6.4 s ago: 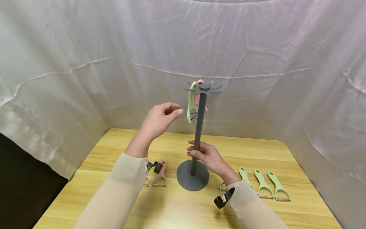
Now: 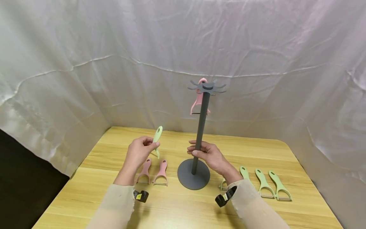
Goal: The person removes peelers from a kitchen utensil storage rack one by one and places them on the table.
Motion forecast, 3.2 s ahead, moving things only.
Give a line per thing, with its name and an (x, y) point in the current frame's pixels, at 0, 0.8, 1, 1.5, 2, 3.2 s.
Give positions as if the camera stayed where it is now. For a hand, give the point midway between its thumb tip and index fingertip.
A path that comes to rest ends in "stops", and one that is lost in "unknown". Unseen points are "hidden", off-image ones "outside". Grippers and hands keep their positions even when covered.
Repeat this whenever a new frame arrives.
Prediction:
light green peeler: (156, 141) (136, 162) (134, 165) (132, 170) stops
left hand: (158, 142) (138, 164) (135, 167) (133, 171) (133, 172) (133, 168)

